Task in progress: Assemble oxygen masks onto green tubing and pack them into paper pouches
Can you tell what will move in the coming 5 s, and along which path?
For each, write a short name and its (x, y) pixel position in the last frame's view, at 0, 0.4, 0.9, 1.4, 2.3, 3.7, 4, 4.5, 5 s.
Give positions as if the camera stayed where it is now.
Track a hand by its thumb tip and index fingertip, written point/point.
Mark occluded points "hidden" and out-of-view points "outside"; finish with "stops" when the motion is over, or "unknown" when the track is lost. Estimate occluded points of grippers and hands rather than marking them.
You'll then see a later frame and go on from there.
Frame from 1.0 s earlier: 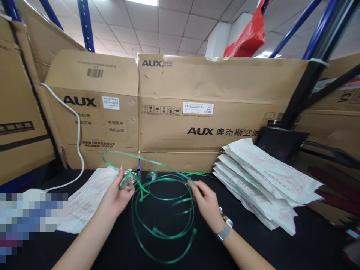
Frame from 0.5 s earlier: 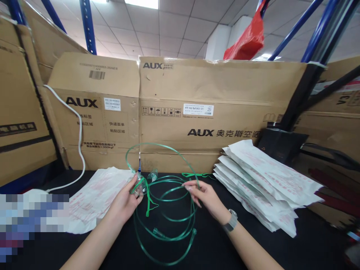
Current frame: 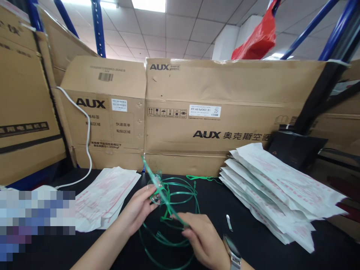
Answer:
oxygen mask with green tubing: (159, 194) (162, 192) (150, 185) (134, 180) (135, 184) (164, 206) (169, 212) (167, 214) (195, 163)
left hand: (157, 186)/(160, 184) (143, 175)/(163, 181) (141, 176)/(143, 172) (128, 173)/(128, 170) (127, 168)/(131, 170) (164, 193)/(159, 205) (153, 187)/(145, 194) (146, 177)/(141, 188) (138, 132)/(133, 140)
right hand: (184, 228)/(172, 216) (174, 217)/(171, 221) (180, 212)/(173, 207) (221, 172)/(213, 177) (185, 197)/(181, 192) (190, 189)/(193, 199) (203, 182)/(201, 186) (193, 188)/(189, 197) (202, 143)/(204, 148)

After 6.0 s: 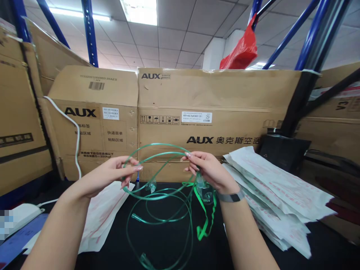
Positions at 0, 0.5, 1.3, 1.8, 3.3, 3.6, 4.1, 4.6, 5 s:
oxygen mask with green tubing: (187, 180) (177, 191) (174, 184) (166, 186) (177, 184) (171, 182) (161, 192) stops
left hand: (139, 169)/(140, 170) (138, 151)/(132, 163) (130, 151)/(121, 162) (98, 140)/(90, 150) (109, 144)/(105, 150) (98, 143)/(88, 152) (103, 143)/(88, 153) (97, 141)/(83, 155) (97, 139)/(85, 155)
right hand: (187, 155)/(184, 160) (175, 171)/(171, 163) (198, 146)/(197, 154) (184, 167)/(182, 170) (181, 153)/(179, 163) (182, 151)/(179, 162) (173, 173)/(169, 178) (167, 180)/(168, 184) (177, 160)/(170, 165)

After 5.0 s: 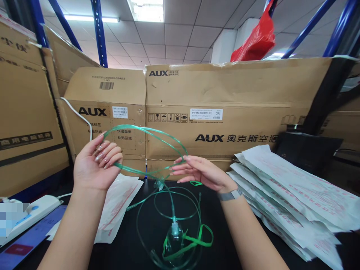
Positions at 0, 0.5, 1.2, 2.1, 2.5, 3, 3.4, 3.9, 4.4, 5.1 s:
oxygen mask with green tubing: (168, 189) (171, 192) (168, 200) (170, 186) (171, 186) (170, 185) (173, 190) (167, 194) (162, 209) (167, 208)
left hand: (107, 137)/(96, 152) (134, 152)/(121, 167) (126, 152)/(124, 170) (136, 140)/(140, 142) (144, 145)/(148, 150) (140, 142)/(144, 148) (141, 144)/(147, 154) (130, 137)/(134, 147) (150, 148)/(146, 136) (153, 162)/(151, 172)
right hand: (186, 158)/(179, 164) (184, 157)/(183, 157) (169, 193)/(166, 186) (186, 163)/(189, 149) (191, 161)/(195, 148) (194, 157)/(199, 143) (184, 164)/(179, 147) (170, 177)/(167, 176) (153, 185)/(154, 164) (173, 163)/(170, 169)

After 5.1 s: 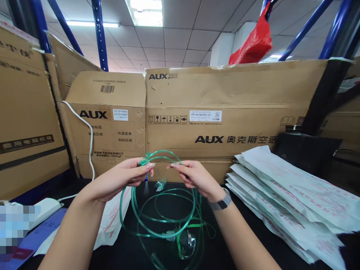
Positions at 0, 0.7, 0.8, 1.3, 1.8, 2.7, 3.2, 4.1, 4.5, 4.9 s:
oxygen mask with green tubing: (168, 210) (160, 205) (161, 204) (173, 204) (183, 215) (174, 226) (166, 249) (166, 239) (161, 225) (156, 226)
left hand: (153, 164)/(152, 174) (137, 146)/(142, 154) (135, 145)/(141, 153) (124, 180)/(115, 194) (136, 202)/(126, 218) (162, 208)/(161, 223) (171, 214)/(169, 228) (162, 205)/(162, 207) (151, 198)/(153, 197) (148, 193)/(148, 194)
right hand: (173, 164)/(171, 170) (177, 253)/(174, 232) (182, 248)/(176, 229) (220, 196)/(212, 185) (223, 197)/(213, 188) (188, 233)/(175, 235) (177, 258)/(159, 244) (173, 256)/(172, 212) (179, 226)/(167, 232) (171, 254)/(165, 243)

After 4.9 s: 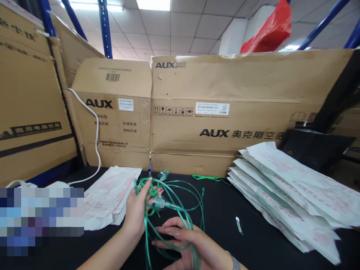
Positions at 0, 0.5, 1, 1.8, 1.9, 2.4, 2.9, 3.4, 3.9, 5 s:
oxygen mask with green tubing: (161, 210) (162, 206) (173, 216) (176, 217) (178, 218) (177, 225) (182, 233) (191, 239) (199, 229) (208, 222)
white paper pouch with red print: (111, 195) (111, 195) (111, 195) (111, 195) (111, 195) (111, 195) (111, 195) (111, 195) (111, 191) (150, 201)
left hand: (153, 181)/(153, 181) (151, 179)/(153, 177) (171, 199)/(171, 197) (176, 210)/(175, 200) (178, 210)/(176, 203) (164, 189)/(170, 196) (175, 205)/(184, 198) (165, 192)/(172, 199) (126, 193)/(127, 184) (147, 242)/(159, 205)
right hand: (175, 234)/(169, 225) (186, 203)/(186, 234) (197, 195)/(192, 197) (184, 214)/(177, 202) (182, 216)/(177, 201) (183, 213)/(182, 208) (186, 232)/(175, 216) (190, 223)/(183, 226) (197, 215)/(192, 222) (205, 206)/(200, 211)

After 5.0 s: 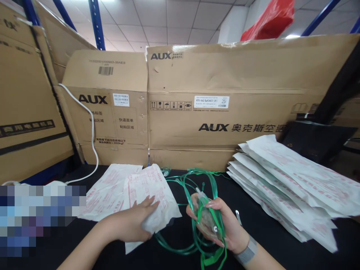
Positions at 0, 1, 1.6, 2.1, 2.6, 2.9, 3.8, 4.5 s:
oxygen mask with green tubing: (208, 218) (206, 222) (207, 222) (204, 222) (199, 233) (187, 237) (202, 222) hidden
white paper pouch with red print: (148, 198) (152, 188) (150, 193) (147, 191) (148, 186) (148, 189) (144, 192) (141, 190)
left hand: (147, 238)/(159, 201) (165, 216)/(168, 200) (173, 219)/(169, 193) (168, 209)/(165, 194) (157, 198)/(162, 196) (164, 197)/(163, 208) (163, 195)/(158, 202) (156, 192)/(153, 197)
right hand: (205, 201)/(200, 206) (203, 206)/(196, 209) (204, 207)/(198, 211) (202, 208)/(194, 210) (203, 231)/(192, 226) outside/(186, 268) (199, 208)/(202, 226) unknown

